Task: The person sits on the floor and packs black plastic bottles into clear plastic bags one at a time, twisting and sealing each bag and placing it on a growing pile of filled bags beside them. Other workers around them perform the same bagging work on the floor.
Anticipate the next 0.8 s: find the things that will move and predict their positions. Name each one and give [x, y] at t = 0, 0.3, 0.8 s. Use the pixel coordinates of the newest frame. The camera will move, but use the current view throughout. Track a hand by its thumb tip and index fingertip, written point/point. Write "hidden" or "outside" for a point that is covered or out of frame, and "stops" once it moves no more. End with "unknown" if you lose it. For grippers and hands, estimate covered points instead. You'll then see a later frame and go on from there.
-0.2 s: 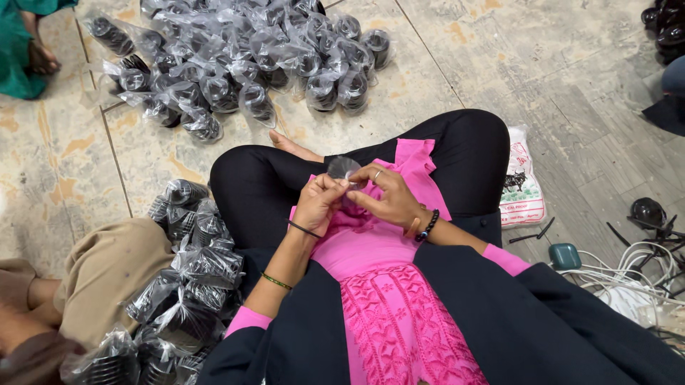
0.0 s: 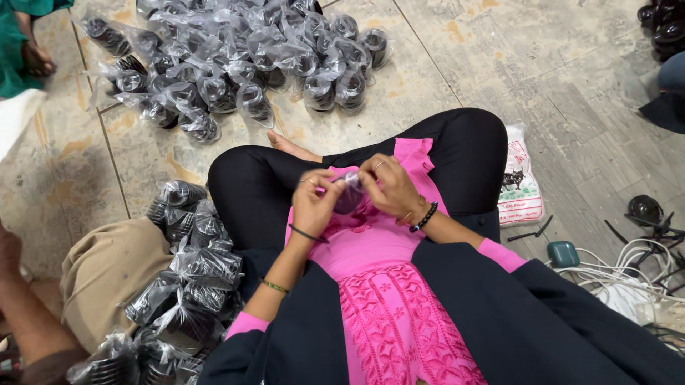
left hand: [337, 182]/[328, 190] [326, 172]/[323, 183] [356, 184]/[346, 189]

